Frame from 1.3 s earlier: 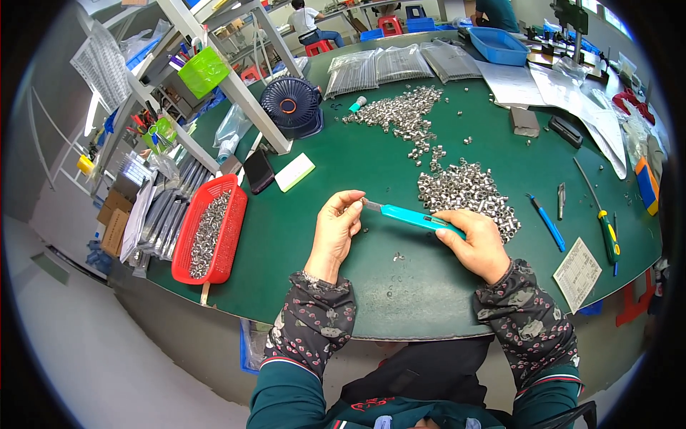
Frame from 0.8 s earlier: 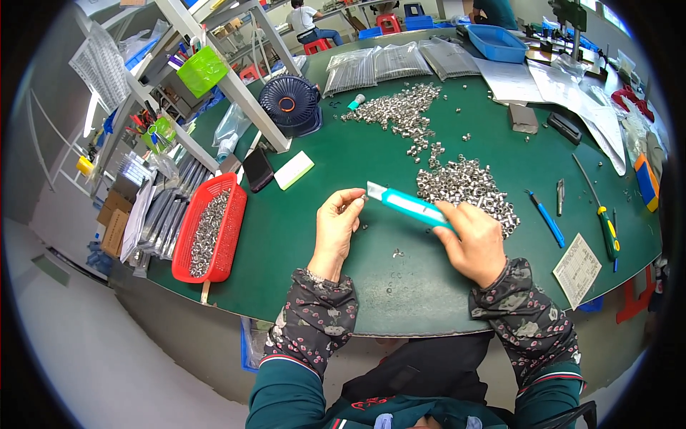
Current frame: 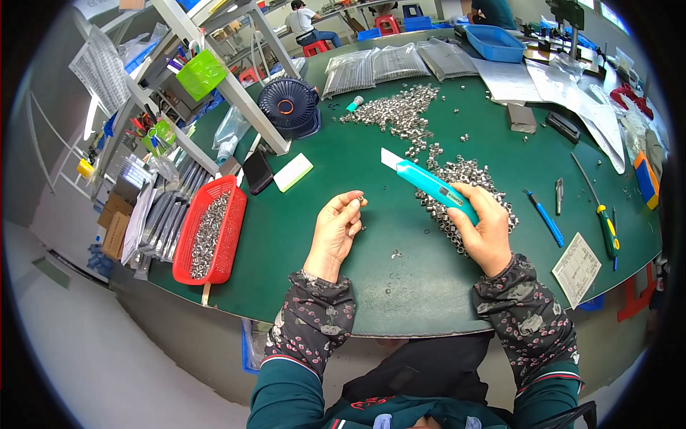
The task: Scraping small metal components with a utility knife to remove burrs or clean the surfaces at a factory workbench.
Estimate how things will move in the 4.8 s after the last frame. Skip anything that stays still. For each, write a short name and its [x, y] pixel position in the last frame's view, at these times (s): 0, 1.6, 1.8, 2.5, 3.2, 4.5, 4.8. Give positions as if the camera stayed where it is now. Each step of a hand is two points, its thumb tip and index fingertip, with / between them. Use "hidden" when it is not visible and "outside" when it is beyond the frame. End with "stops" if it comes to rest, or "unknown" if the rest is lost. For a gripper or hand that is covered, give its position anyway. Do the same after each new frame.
teal utility knife: [433, 187] [420, 208] [419, 213] [418, 216] [420, 208] [421, 206] [418, 213]
left hand: [357, 203]/[359, 195] [358, 196]/[362, 188] [359, 195]/[364, 189] [357, 194]/[367, 200] stops
right hand: [451, 212]/[456, 189] [443, 225]/[443, 205] [440, 231]/[439, 213] [439, 229]/[439, 211] [443, 225]/[445, 204] [443, 225]/[444, 204] [440, 228]/[440, 209]

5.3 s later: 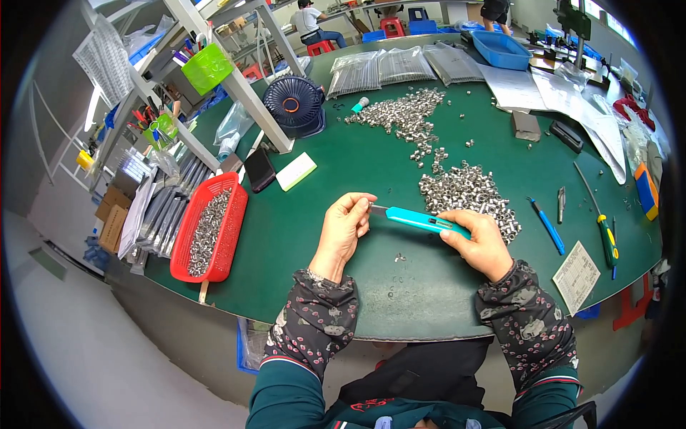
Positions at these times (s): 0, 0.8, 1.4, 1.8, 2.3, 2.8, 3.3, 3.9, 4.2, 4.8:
teal utility knife: [422, 221] [431, 197] [460, 171] [454, 174] [430, 199] [417, 222] [417, 223] [416, 225] [416, 223] [418, 215]
small metal component: hidden hidden hidden hidden [363, 200] [362, 202] [364, 207] [362, 209] [361, 207] [348, 195]
left hand: [365, 200]/[371, 199] [356, 197]/[366, 198] [397, 187]/[395, 190] [415, 193]/[410, 186] [356, 200]/[358, 197] [355, 199]/[361, 197] [356, 198]/[365, 203] [355, 196]/[363, 209] [354, 194]/[362, 210] [341, 192]/[349, 192]
right hand: [442, 237]/[441, 220] [451, 224]/[454, 202] [472, 199]/[478, 179] [469, 201]/[474, 180] [451, 219]/[454, 199] [439, 238]/[437, 223] [438, 237]/[438, 220] [440, 238]/[440, 220] [440, 238]/[440, 217] [451, 231]/[437, 213]

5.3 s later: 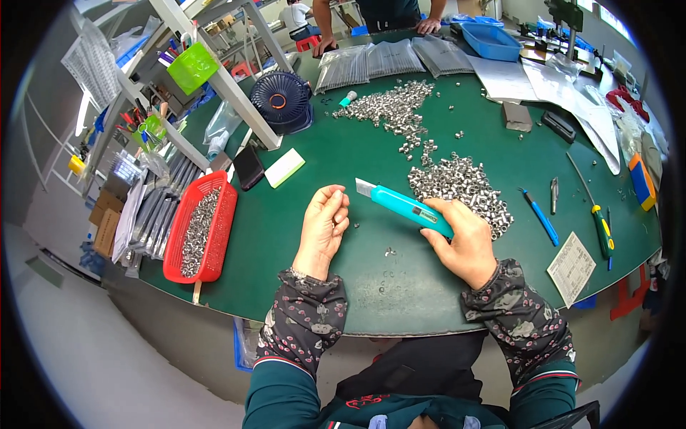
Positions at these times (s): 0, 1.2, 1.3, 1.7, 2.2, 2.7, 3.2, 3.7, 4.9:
teal utility knife: [407, 208] [400, 223] [400, 220] [400, 218] [411, 202] [404, 216] [402, 223] [406, 211] [451, 161]
right hand: [429, 234]/[433, 204] [422, 239]/[419, 218] [426, 238]/[421, 217] [426, 237]/[424, 214] [437, 230]/[436, 201] [428, 237]/[428, 213] [424, 242]/[423, 218] [430, 234]/[429, 209] [462, 196]/[469, 171]

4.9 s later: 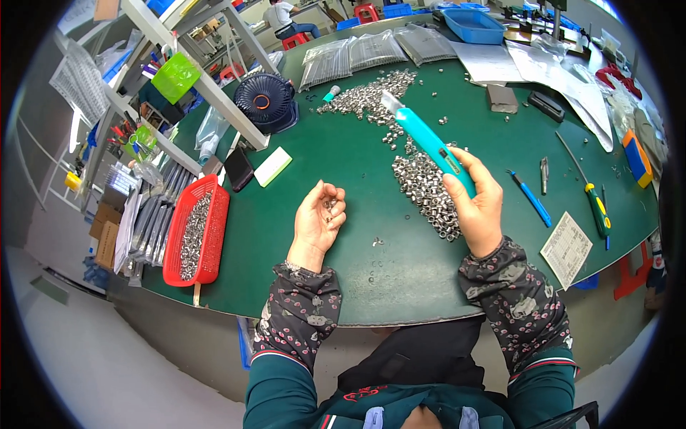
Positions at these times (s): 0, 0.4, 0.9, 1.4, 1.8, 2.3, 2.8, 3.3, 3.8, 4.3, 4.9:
teal utility knife: [431, 144] [422, 153] [412, 161] [395, 196] [392, 204] [391, 204] [390, 203] [390, 205] [391, 210] [392, 208] [394, 200]
small metal component: hidden [397, 188] [357, 188] [340, 182] [338, 188] [338, 192] [338, 192] [337, 194] [339, 204] [344, 211] [335, 188]
left hand: [325, 184]/[330, 190] [398, 194]/[392, 188] [350, 187]/[353, 185] [329, 184]/[336, 179] [329, 185]/[337, 183] [328, 183]/[336, 188] [327, 182]/[335, 191] [329, 184]/[333, 196] [336, 193]/[333, 207] [343, 203]/[339, 214] [326, 188]/[331, 183]
right hand: [445, 178]/[451, 153] [440, 182]/[446, 154] [433, 192]/[437, 165] [419, 217]/[416, 193] [417, 221]/[413, 201] [417, 219]/[413, 197] [418, 219]/[414, 196] [417, 219]/[414, 197] [421, 220]/[415, 196] [428, 218]/[419, 193] [418, 216]/[418, 197]

